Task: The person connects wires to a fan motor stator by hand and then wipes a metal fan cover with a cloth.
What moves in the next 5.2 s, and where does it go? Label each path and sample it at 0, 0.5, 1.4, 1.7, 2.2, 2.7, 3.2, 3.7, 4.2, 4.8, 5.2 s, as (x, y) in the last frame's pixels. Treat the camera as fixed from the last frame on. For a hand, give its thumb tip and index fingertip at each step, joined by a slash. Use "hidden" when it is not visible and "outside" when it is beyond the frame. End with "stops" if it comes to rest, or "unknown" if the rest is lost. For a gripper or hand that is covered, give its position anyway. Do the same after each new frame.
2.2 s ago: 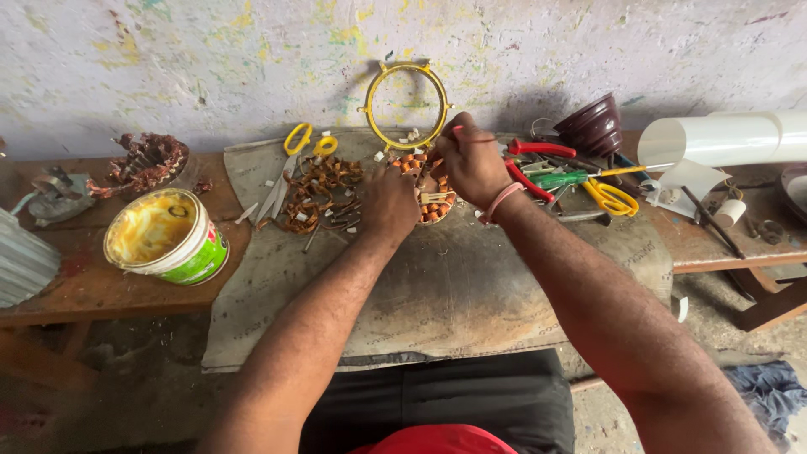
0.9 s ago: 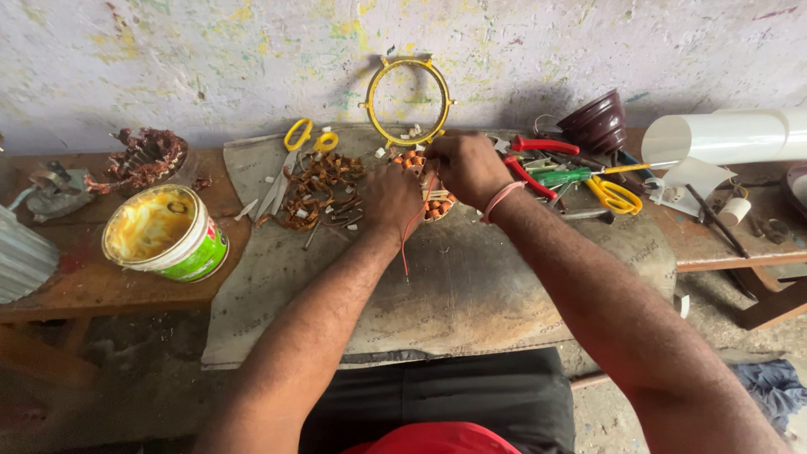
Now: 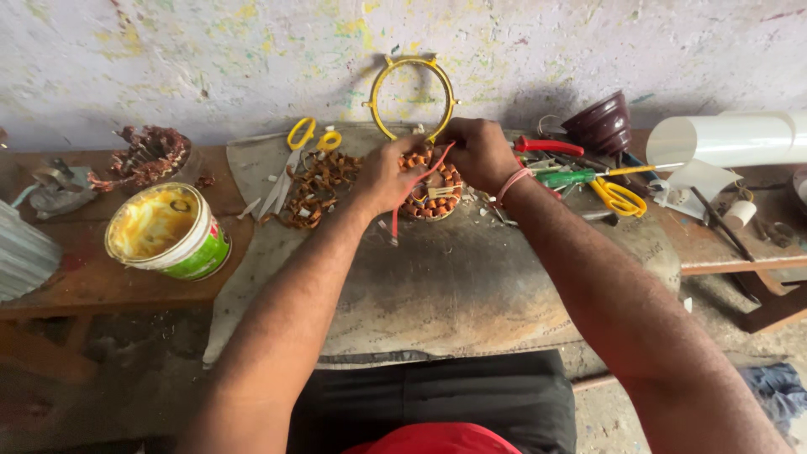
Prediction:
red lead wire: (411, 187) (469, 168) (400, 139) (383, 157) (383, 158) (383, 157) (387, 155) (386, 154) (389, 156) (391, 157) (381, 143)
left hand: (427, 165)/(425, 139) (443, 149)/(440, 139) (441, 149)/(443, 117) (439, 146)/(420, 141) (437, 144)/(419, 143) (437, 142)/(420, 141) (436, 142)/(419, 140) (436, 141)/(422, 138) (435, 142)/(420, 143) (435, 142)/(426, 129) (436, 129)/(431, 122)
right hand: (438, 151)/(439, 140) (437, 131)/(437, 131) (435, 119)/(437, 122) (441, 165)/(446, 154) (441, 185)/(432, 177) (435, 185)/(439, 176) (434, 180)/(432, 169) (433, 176)/(436, 171) (431, 173)/(429, 159) (436, 175)/(435, 169) (436, 176)/(438, 172)

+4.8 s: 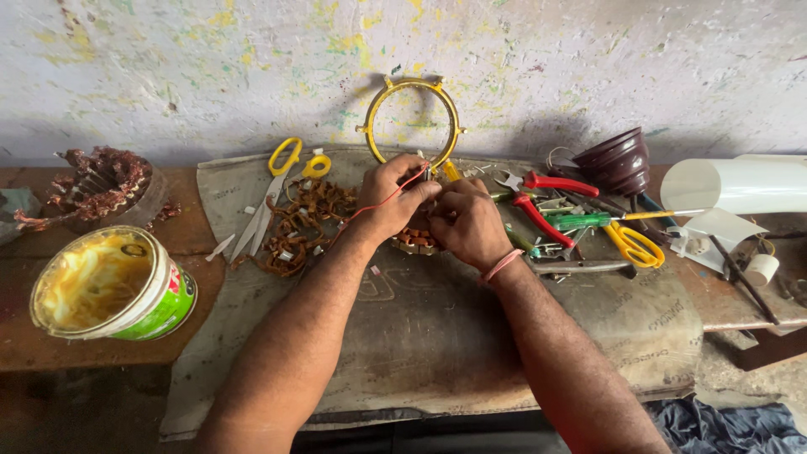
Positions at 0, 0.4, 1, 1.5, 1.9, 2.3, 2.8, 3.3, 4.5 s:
fan motor stator with copper coils: (420, 222) (418, 220) (416, 223) (419, 226) (416, 226) (420, 230) (421, 235) (426, 242) (424, 241)
red lead wire: (386, 198) (375, 184) (371, 182) (368, 183) (355, 165) (370, 169) (371, 184) (381, 183) (384, 178)
left hand: (438, 185)/(427, 169) (439, 172)/(434, 162) (431, 153)/(424, 151) (431, 149)/(421, 149) (413, 157)/(408, 159) (424, 189)/(417, 195) (422, 202)/(422, 200) (423, 199)/(418, 198) (426, 217)/(420, 199)
right hand: (437, 220)/(435, 213) (436, 221)/(438, 216) (432, 225)/(435, 216) (434, 227)/(437, 218) (448, 228)/(447, 211) (442, 234)/(449, 215) (442, 239)/(445, 218) (448, 218)/(451, 199) (430, 207)/(447, 191)

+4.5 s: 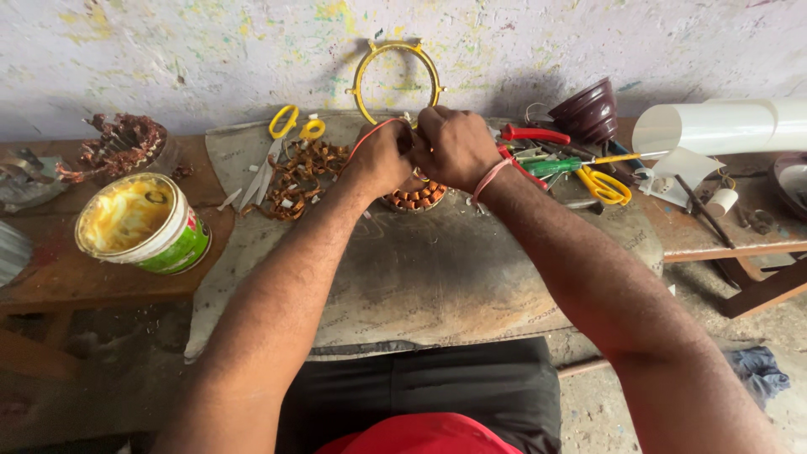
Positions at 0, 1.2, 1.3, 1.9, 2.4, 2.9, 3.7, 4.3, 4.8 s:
red lead wire: (376, 126) (382, 116) (386, 118) (396, 109) (395, 107) (409, 109) (407, 96) (430, 109) (405, 95)
left hand: (415, 160)/(409, 145) (416, 136)/(406, 141) (417, 137)/(407, 143) (412, 130)/(403, 133) (408, 126)/(398, 135) (405, 140)/(412, 137) (408, 119)/(408, 123) (421, 152)/(422, 140) (417, 145)/(406, 134)
right hand: (416, 146)/(430, 131) (429, 169)/(426, 151) (436, 170)/(433, 151) (428, 181)/(429, 170) (428, 178)/(435, 171) (438, 181)/(436, 169) (430, 192)/(434, 180) (431, 183)/(435, 169) (436, 176)/(441, 160)

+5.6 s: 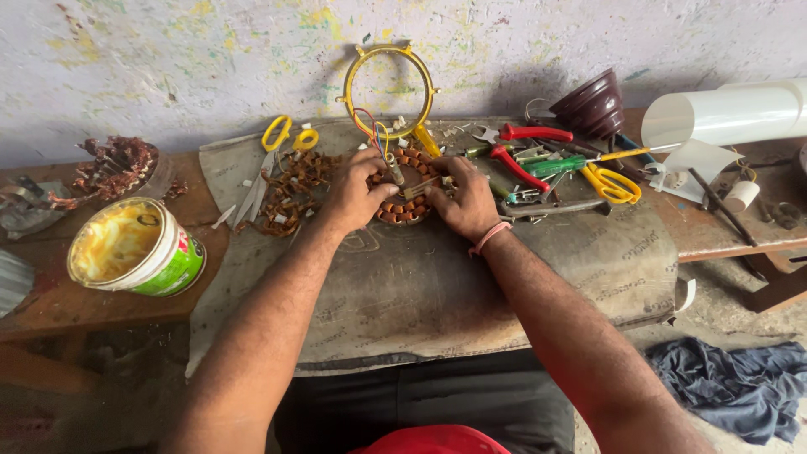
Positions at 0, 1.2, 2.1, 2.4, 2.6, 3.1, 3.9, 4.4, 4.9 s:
red lead wire: (361, 112) (361, 112) (361, 112) (361, 112) (361, 112) (361, 112) (372, 120) (373, 155) (377, 142)
left hand: (394, 190)/(391, 170) (402, 191)/(393, 176) (394, 207)/(387, 181) (405, 214)/(395, 188) (405, 214)/(396, 188) (407, 215)/(398, 198) stops
right hand: (430, 191)/(436, 163) (434, 200)/(433, 183) (431, 197)/(438, 172) (436, 199)/(434, 183) (436, 199)/(435, 185) (436, 201)/(437, 187) (406, 165)/(402, 149) (409, 167)/(411, 154) (408, 160)/(415, 147)

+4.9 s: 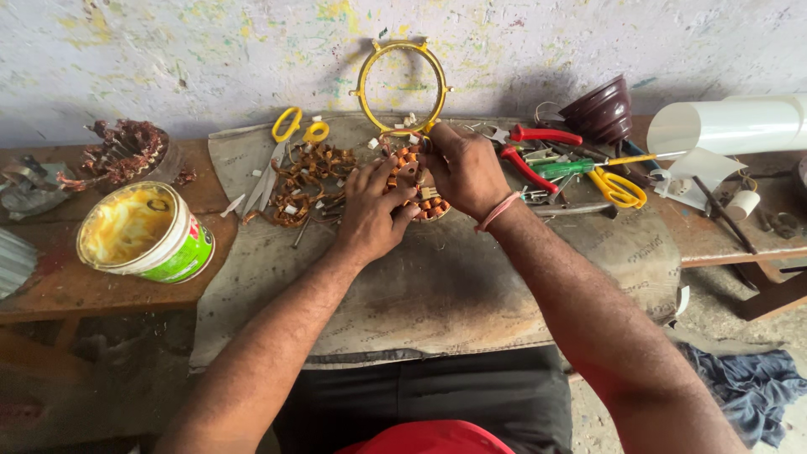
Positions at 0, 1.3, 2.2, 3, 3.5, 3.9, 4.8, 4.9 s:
red lead wire: (397, 136) (390, 130) (390, 130) (402, 87) (411, 102) (390, 80) stops
left hand: (417, 212)/(412, 194) (416, 209)/(413, 190) (416, 210)/(414, 185) (439, 145)/(446, 117) (446, 127)/(450, 120) (444, 112)/(441, 121) (436, 123)/(429, 128) (437, 123)/(438, 124)
right hand: (423, 157)/(431, 143) (447, 200)/(444, 179) (446, 197)/(448, 170) (458, 154)/(466, 141) (450, 133)/(454, 131) (445, 135)/(446, 128) (442, 156)/(442, 147) (441, 148)/(449, 142)

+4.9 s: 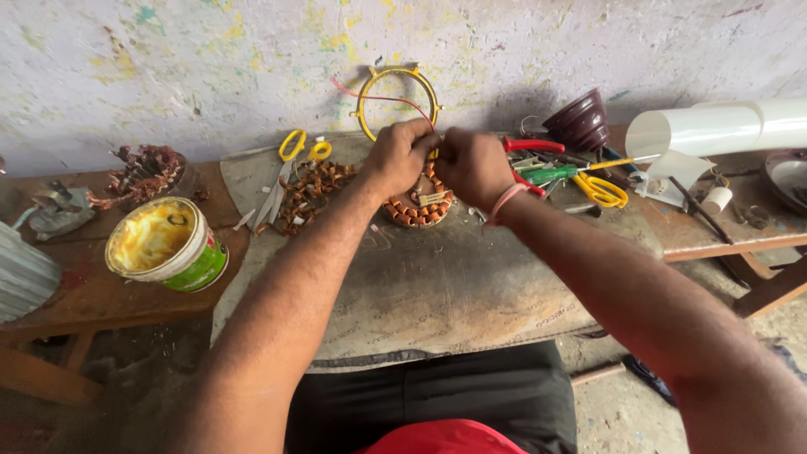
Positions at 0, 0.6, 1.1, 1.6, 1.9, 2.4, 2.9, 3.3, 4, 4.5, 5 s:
red lead wire: (391, 98) (393, 99) (420, 107) (513, 41) (543, 89) (585, 158) stops
left hand: (437, 138)/(437, 140) (436, 136)/(432, 140) (431, 157)/(435, 130) (429, 145)/(425, 145) (416, 137)/(413, 137) (426, 133)/(424, 135) (425, 155)/(425, 133) (431, 184)/(424, 168) (427, 180)/(425, 167) (438, 181)/(435, 168) (433, 165)/(421, 159)
right hand: (441, 161)/(449, 155) (441, 165)/(448, 157) (434, 134)/(434, 136) (497, 79)/(506, 81) (563, 115)/(572, 111) (433, 188)/(440, 169) (425, 173)/(422, 165) (432, 166)/(430, 159) (433, 165)/(431, 157) (458, 137)/(454, 148) (447, 222)/(451, 218)

